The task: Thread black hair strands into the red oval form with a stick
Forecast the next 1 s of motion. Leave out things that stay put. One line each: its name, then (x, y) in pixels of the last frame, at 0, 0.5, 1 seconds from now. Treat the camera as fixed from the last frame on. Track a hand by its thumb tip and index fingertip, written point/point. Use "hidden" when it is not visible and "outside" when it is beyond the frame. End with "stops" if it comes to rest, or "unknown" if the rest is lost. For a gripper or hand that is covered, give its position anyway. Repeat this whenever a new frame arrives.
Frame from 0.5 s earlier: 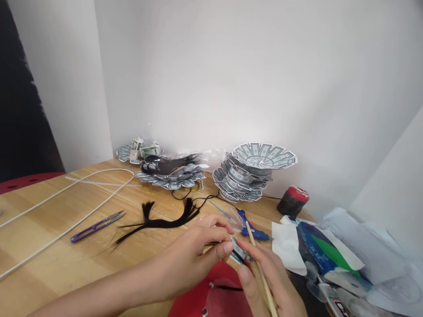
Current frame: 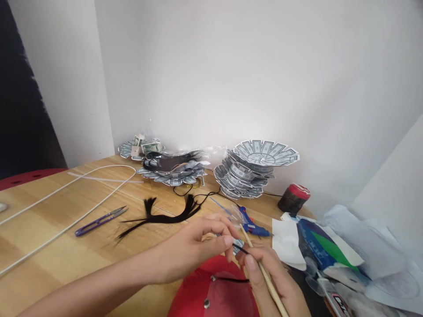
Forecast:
wooden stick: (264, 273) (255, 291) (272, 278)
thin black hair strand: (241, 250) (231, 232) (243, 255)
left hand: (238, 238)/(233, 265) (229, 215)/(222, 237) (242, 239)/(238, 264)
right hand: (246, 254)/(233, 263) (230, 258)/(224, 276) (241, 257)/(232, 250)

